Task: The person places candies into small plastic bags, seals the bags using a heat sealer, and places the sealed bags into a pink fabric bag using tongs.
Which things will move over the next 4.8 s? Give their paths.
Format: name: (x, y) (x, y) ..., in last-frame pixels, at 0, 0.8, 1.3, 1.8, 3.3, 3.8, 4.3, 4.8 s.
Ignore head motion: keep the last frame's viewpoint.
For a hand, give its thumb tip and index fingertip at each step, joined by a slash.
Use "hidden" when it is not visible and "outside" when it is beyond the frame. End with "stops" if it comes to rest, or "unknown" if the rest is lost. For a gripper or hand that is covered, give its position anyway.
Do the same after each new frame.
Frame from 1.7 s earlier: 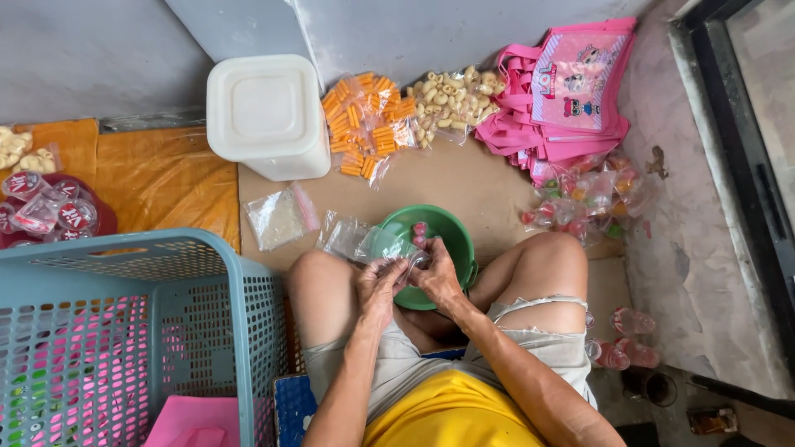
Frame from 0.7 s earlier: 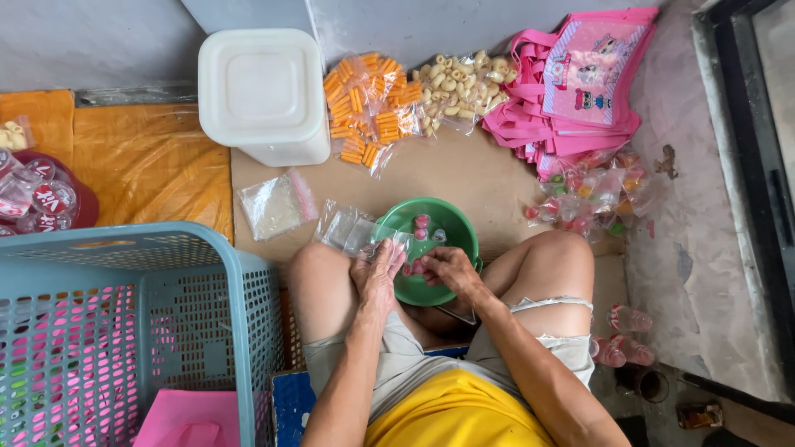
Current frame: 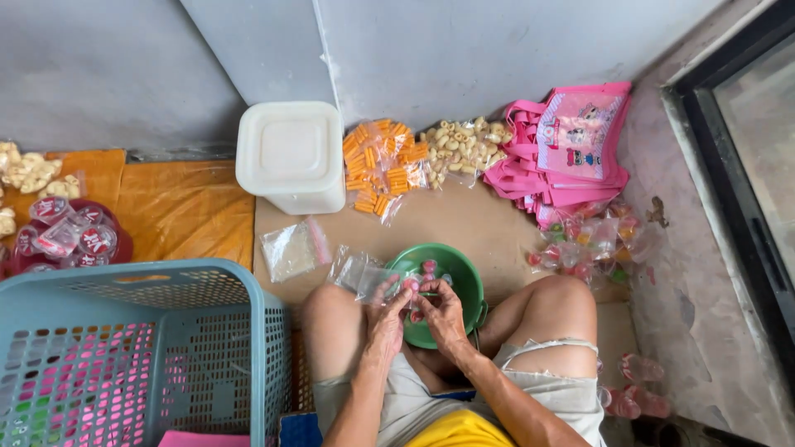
left hand: (415, 290)/(399, 276) (403, 285)/(396, 277) (415, 291)/(402, 279) (397, 281)/(393, 274) stops
right hand: (414, 299)/(419, 292) (413, 297)/(412, 286) (408, 300)/(406, 293) (425, 297)/(423, 285) (406, 299)/(407, 297) (409, 300)/(405, 300) (424, 282)/(424, 274) (440, 316)/(442, 313)

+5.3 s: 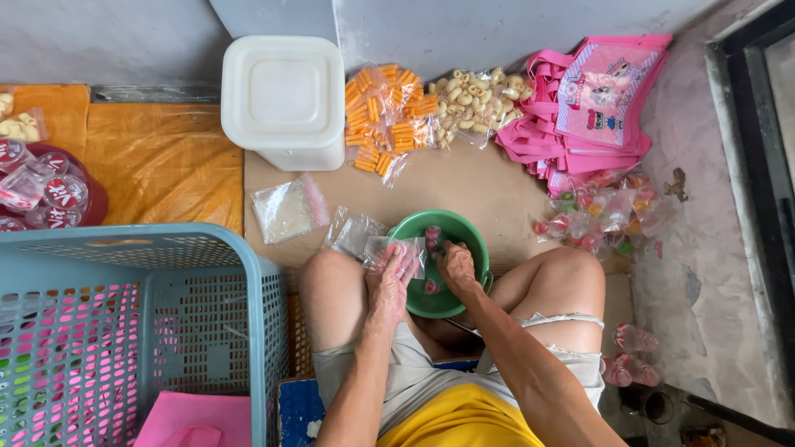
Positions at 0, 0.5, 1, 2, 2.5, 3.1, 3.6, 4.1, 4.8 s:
small clear plastic bag: (394, 255) (394, 254) (399, 256) (434, 276) (439, 285) (440, 284) (444, 285) stops
left hand: (402, 247)/(398, 246) (402, 244)/(397, 243) (407, 250)/(399, 244) (423, 268)/(419, 250) (437, 272)/(436, 269) (432, 268)/(432, 271) (440, 274)/(436, 270) (437, 277)/(419, 267) (440, 275)/(429, 260)
right hand: (433, 254)/(443, 249) (428, 258)/(434, 245) (416, 269)/(421, 259) (457, 263)/(445, 258) (455, 269)/(463, 260) (448, 269)/(457, 257) (444, 272)/(459, 259) stops

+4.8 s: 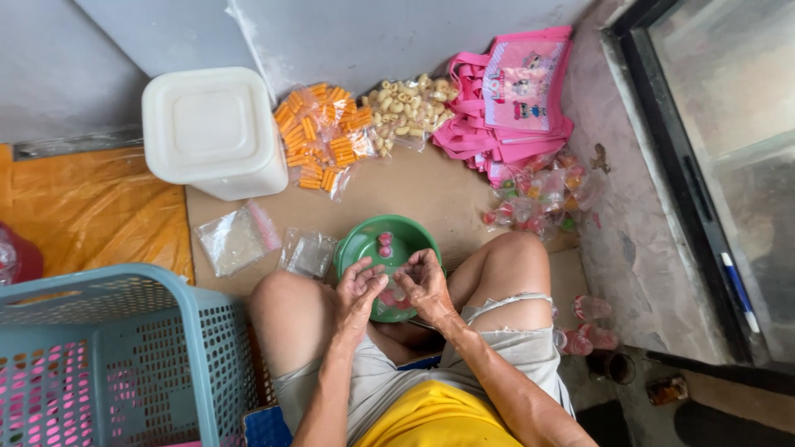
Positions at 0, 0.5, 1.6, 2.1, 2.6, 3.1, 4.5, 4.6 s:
small clear plastic bag: (394, 288) (391, 290) (540, 193) stops
small clear plastic bag: hidden hidden hidden (317, 252) (307, 238) (345, 258) stops
left hand: (387, 275)/(376, 262) (379, 265)/(387, 273) (343, 245)/(330, 236) (310, 256)/(287, 243) (302, 230)/(288, 222) (340, 258)/(333, 255) (372, 264)/(360, 263) (377, 271)/(364, 270)
right hand: (395, 275)/(408, 261) (406, 269)/(423, 261) (561, 194)/(559, 204) (588, 295)/(587, 297) (555, 266)/(560, 261) (355, 259)/(358, 249) (381, 266)/(384, 269) (383, 271)/(385, 273)

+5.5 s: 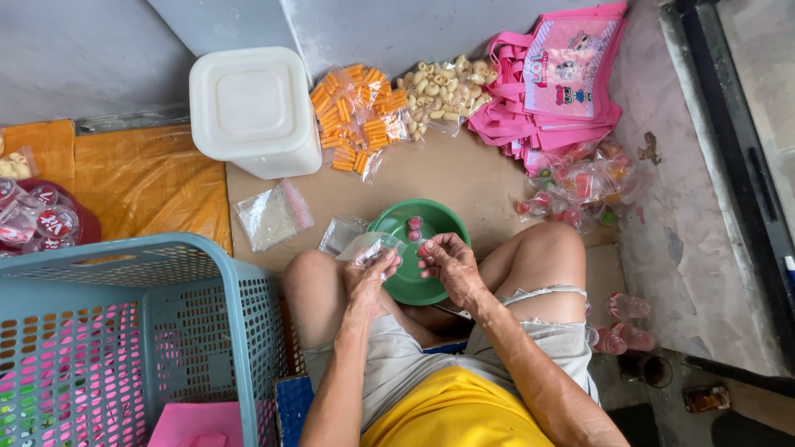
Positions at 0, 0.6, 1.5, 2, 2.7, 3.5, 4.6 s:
small clear plastic bag: (371, 250) (366, 256) (376, 255) (363, 246) (374, 242) (363, 235) (361, 236)
pink jelly candy: (425, 250) (408, 253) (401, 252) (391, 251) (393, 241) (361, 234) (358, 229)
left hand: (397, 247)/(387, 248) (391, 239)/(389, 245) (389, 237)/(396, 244) (382, 238)/(380, 230) (385, 240)/(372, 223) (363, 228)/(361, 225) (362, 225)/(361, 224)
right hand: (427, 241)/(429, 243) (410, 255)/(409, 244) (408, 257)/(407, 244) (400, 255)/(400, 248) (390, 247)/(396, 239) (395, 271)/(400, 262) (381, 246)/(377, 243)

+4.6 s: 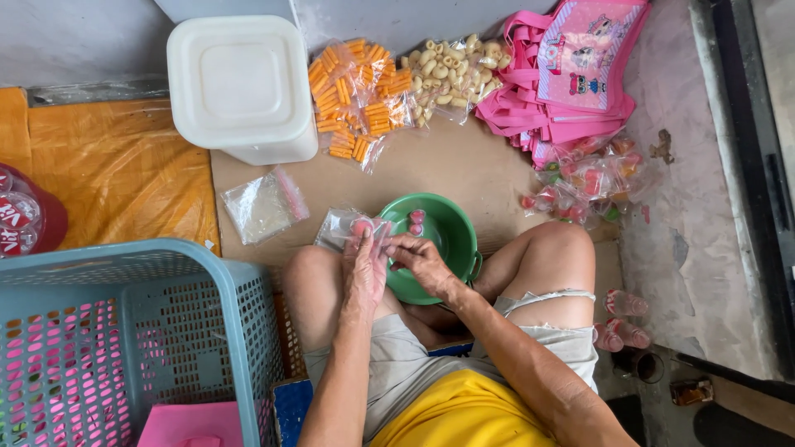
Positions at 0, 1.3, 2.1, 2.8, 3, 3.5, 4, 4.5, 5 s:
small clear plastic bag: (368, 238) (386, 255) (391, 254) (398, 259) (404, 257) (428, 286) (425, 278) stops
pink jelly candy: (361, 228) (382, 245) (380, 247) (377, 249) (377, 252) hidden hidden hidden hidden
left hand: (370, 227)/(368, 226) (383, 246)/(388, 235) (394, 254)/(382, 241) (400, 255)/(381, 242) (392, 256)/(382, 251) (425, 267)/(425, 266) (426, 265)/(425, 264) (428, 266)/(428, 265) (432, 267)/(431, 266)
right hand: (388, 249)/(384, 245) (407, 261)/(405, 250) (420, 270)/(407, 274) (419, 271)/(410, 275) (434, 254)/(427, 250) (436, 264)/(447, 241) (442, 255)/(453, 245) (440, 256)/(452, 244) (435, 263)/(447, 248)

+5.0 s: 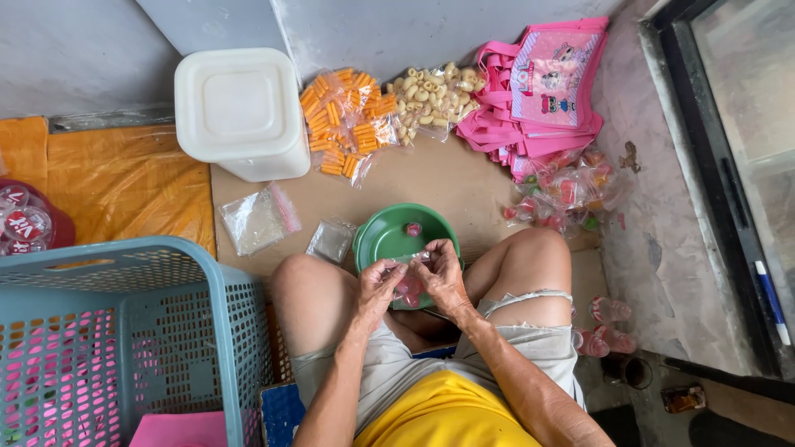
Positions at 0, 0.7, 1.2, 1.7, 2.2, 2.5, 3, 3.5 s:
small clear plastic bag: (407, 278) (410, 274) (412, 271) (412, 270) (438, 263) (580, 235) (593, 243) (593, 243)
left hand: (409, 264)/(410, 264) (408, 265)/(395, 249) (396, 265)/(382, 253) (411, 260)/(418, 260) (457, 279)/(433, 255) (442, 268)/(417, 247) (360, 251)/(341, 236) (359, 240)/(351, 243)
right hand: (415, 263)/(426, 249) (412, 264)/(427, 248) (422, 258)/(439, 247) (428, 252)/(443, 246) (451, 257)/(453, 257) (594, 230)/(597, 225) (499, 253)/(520, 234) (449, 310)/(455, 304)

